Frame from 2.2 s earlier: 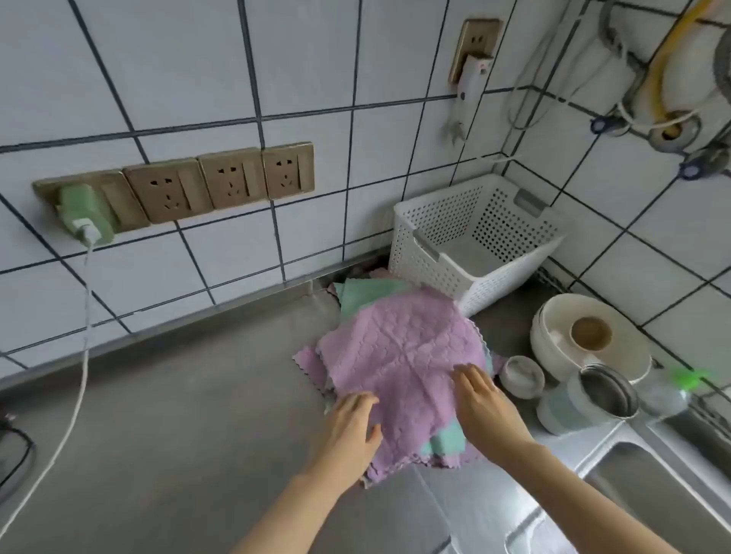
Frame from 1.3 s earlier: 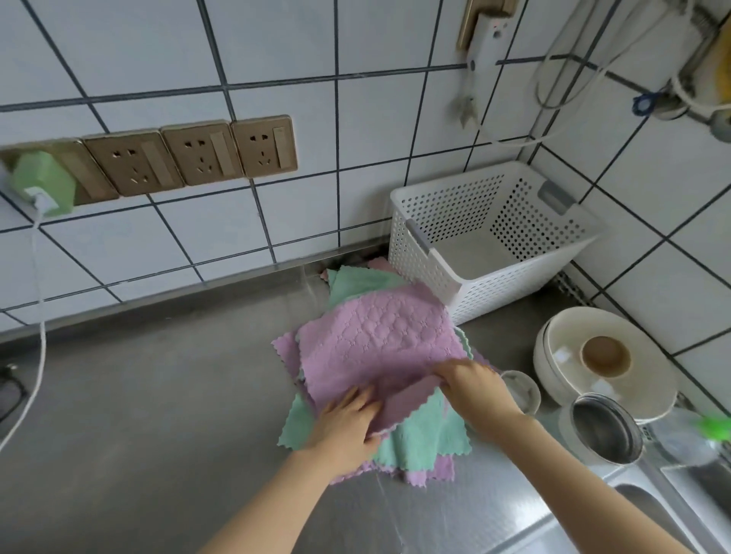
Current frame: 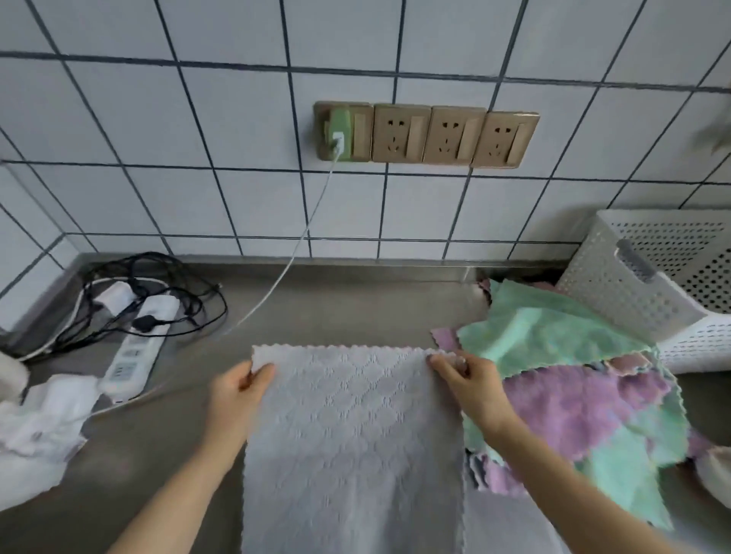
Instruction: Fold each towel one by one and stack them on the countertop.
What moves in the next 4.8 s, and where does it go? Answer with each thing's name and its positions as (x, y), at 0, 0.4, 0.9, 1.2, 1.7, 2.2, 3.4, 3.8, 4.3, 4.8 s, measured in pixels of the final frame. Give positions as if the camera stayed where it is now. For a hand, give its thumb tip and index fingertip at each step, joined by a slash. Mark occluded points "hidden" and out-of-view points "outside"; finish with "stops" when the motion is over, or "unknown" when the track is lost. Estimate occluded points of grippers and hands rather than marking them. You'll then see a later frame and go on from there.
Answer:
purple and grey towel: (355, 455) (339, 438) (346, 454) (340, 466) (340, 463) outside (340, 444) (339, 488) (338, 480) outside
left hand: (274, 369)/(252, 391) (265, 370)/(252, 388) (343, 511)/(349, 461) outside/(356, 472) (282, 522)/(320, 486) outside (249, 424)/(241, 414) outside/(332, 477) outside/(300, 482) outside
right hand: (430, 359)/(451, 379) (395, 355)/(407, 362) (375, 466)/(377, 433) outside/(365, 478) (421, 503)/(399, 483) outside (430, 411)/(438, 427) (393, 547)/(375, 490) (445, 514)/(432, 503) outside

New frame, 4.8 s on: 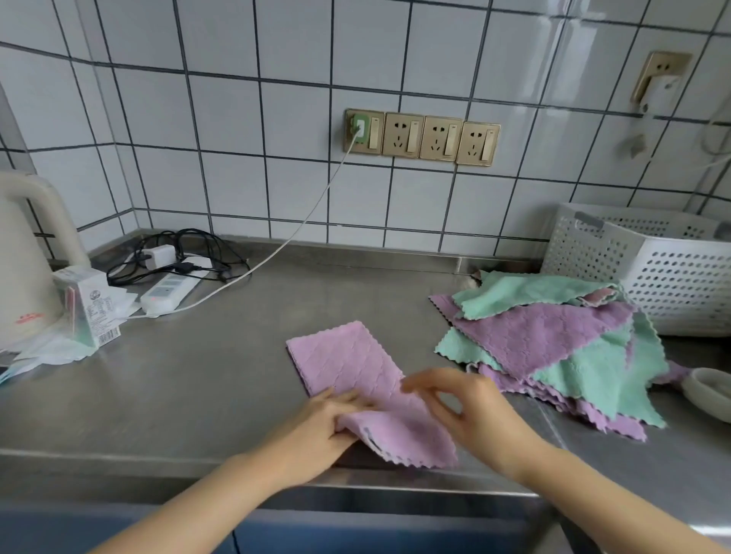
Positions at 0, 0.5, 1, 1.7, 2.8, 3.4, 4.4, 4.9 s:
purple and grey towel: (368, 391) (352, 411) (341, 372) (339, 370) (310, 338) (255, 322) stops
left hand: (360, 421)/(399, 404) (301, 438)/(337, 416) (305, 365)/(296, 375) (316, 354)/(307, 334) (279, 329)/(260, 297) (221, 313)/(226, 307) (486, 333)/(490, 313) (468, 303)/(475, 304)
right hand: (422, 395)/(401, 388) (402, 435)/(375, 427) (371, 344)/(381, 363) (376, 332)/(376, 324) (346, 337)/(360, 301) (292, 313)/(303, 299) (573, 304)/(558, 293) (545, 297)/(550, 304)

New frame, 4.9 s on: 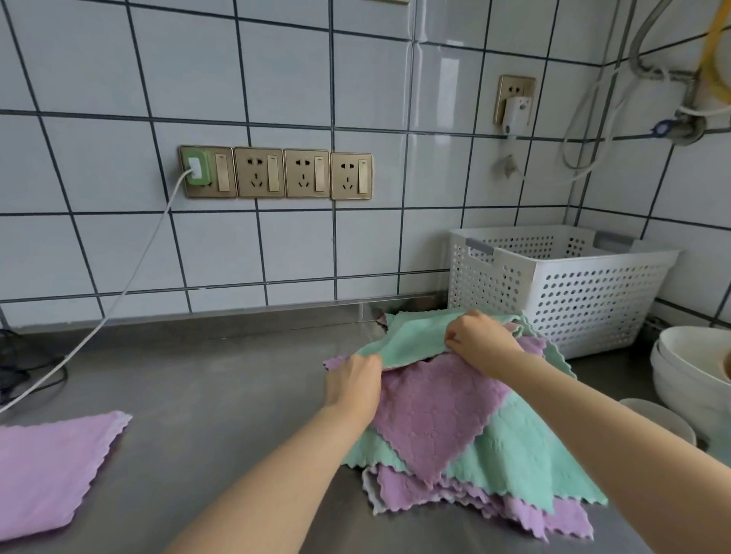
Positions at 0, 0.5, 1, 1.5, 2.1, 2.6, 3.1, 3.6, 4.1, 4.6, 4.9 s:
green and pink towel: (420, 338) (399, 300) (192, 462) outside (11, 494) (193, 536) (231, 526) (200, 534) (201, 530) outside outside
left hand: (363, 369)/(373, 367) (329, 261)/(333, 266) (169, 274)/(176, 279) outside outside (45, 432)/(43, 443) (127, 420)/(129, 380) outside outside outside outside
right hand: (449, 343)/(457, 350) (474, 306)/(471, 314) (254, 375)/(279, 358) (29, 505)/(82, 457) (284, 357)/(283, 382) (323, 387)/(342, 410) (328, 385)/(324, 368) outside outside outside outside

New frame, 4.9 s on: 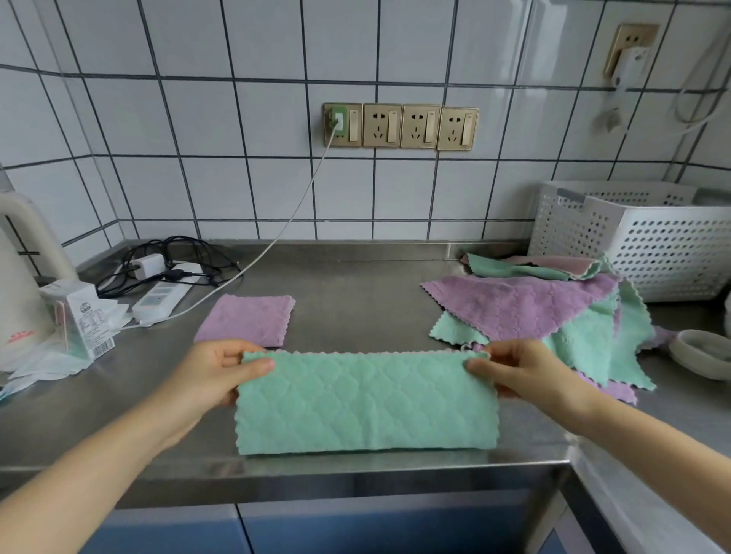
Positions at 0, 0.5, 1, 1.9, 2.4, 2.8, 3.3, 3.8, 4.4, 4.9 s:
green and pink towel: (368, 401) (367, 387) (365, 388) (354, 392) (372, 395) (364, 432) (356, 381) (355, 380) (355, 384) (320, 333)
left hand: (274, 367)/(276, 365) (283, 348)/(275, 354) (277, 340)/(277, 329) (394, 446)/(391, 387) (377, 433)/(393, 435) (292, 445)/(349, 426) (324, 380)/(312, 389) (319, 376)/(318, 345) (328, 372)/(318, 336) (286, 318)/(273, 296)
right hand: (468, 367)/(473, 382) (443, 350)/(449, 356) (470, 342)/(468, 335) (440, 412)/(425, 409) (443, 443)/(421, 388) (408, 443)/(391, 437) (390, 362)/(408, 375) (397, 356)/(398, 362) (408, 376)/(400, 356) (346, 319)/(353, 344)

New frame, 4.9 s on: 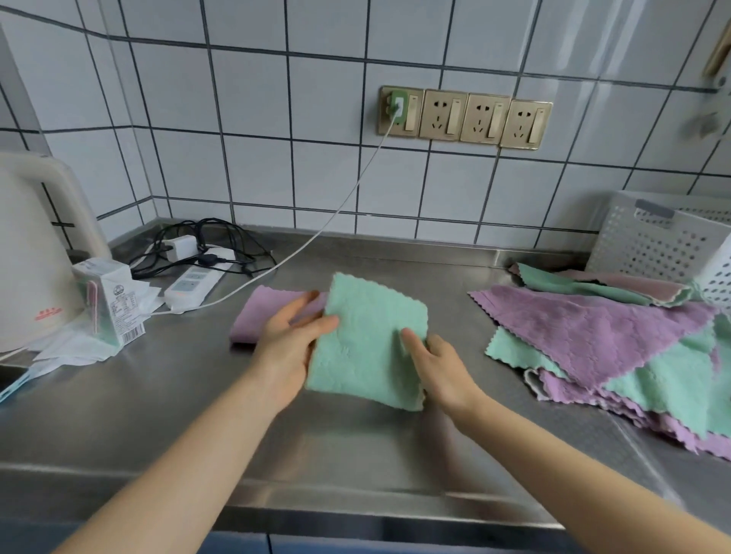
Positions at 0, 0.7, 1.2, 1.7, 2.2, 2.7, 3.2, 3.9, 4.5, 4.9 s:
green and pink towel: (368, 342) (286, 308) (287, 313) (281, 312) stops
purple and grey towel: (592, 328) (592, 328) (592, 328) (592, 328) (592, 328) (597, 307) (567, 256) (427, 410) (434, 387) (430, 384)
left hand: (337, 323)/(320, 296) (260, 303)/(256, 292) (251, 310)/(257, 297) (388, 317)/(389, 307) (616, 378)/(594, 329) (578, 290)/(595, 293) (541, 173)/(564, 166) (349, 330)/(334, 329) (449, 445)/(448, 391) (403, 447)/(430, 410)
right hand: (403, 331)/(407, 359) (318, 310)/(321, 316) (335, 329)/(328, 313) (488, 334)/(474, 313) (665, 367)/(642, 333) (643, 349)/(616, 313) (720, 205)/(720, 230) (532, 344)/(541, 354) (480, 414)/(459, 396) (490, 476)/(476, 447)

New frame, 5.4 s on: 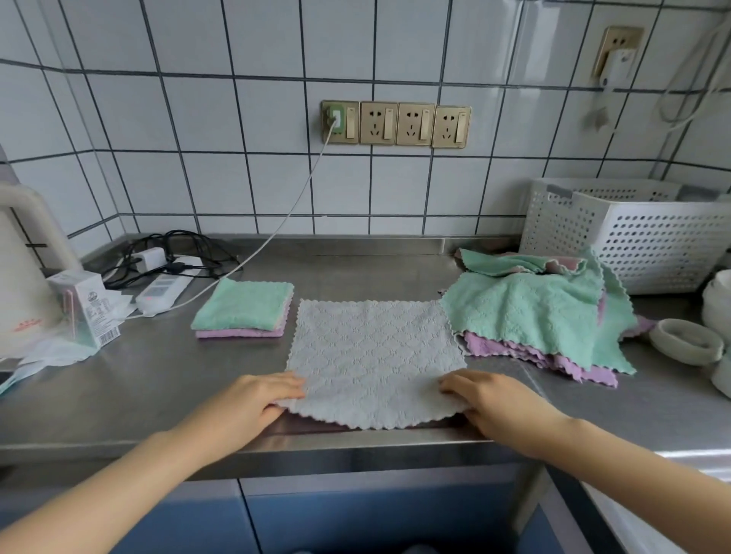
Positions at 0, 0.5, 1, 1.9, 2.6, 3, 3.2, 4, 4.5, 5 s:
purple and grey towel: (373, 361) (372, 373) (370, 368) (370, 372) (353, 378) (397, 401) (389, 403) (373, 363) stops
left hand: (283, 407)/(310, 390) (276, 356)/(279, 361) (286, 340)/(274, 354) (377, 437)/(384, 382) (401, 441)/(396, 394) (368, 433)/(399, 413) (356, 421)/(360, 445) (332, 345)/(328, 361) (359, 361)/(357, 352) (345, 353)/(333, 321)
right hand: (469, 402)/(441, 387) (467, 368)/(487, 380) (449, 344)/(461, 359) (409, 413)/(392, 397) (432, 404)/(420, 401) (472, 388)/(445, 371) (434, 432)/(412, 398) (408, 334)/(411, 348) (385, 347)/(388, 344) (399, 353)/(399, 330)

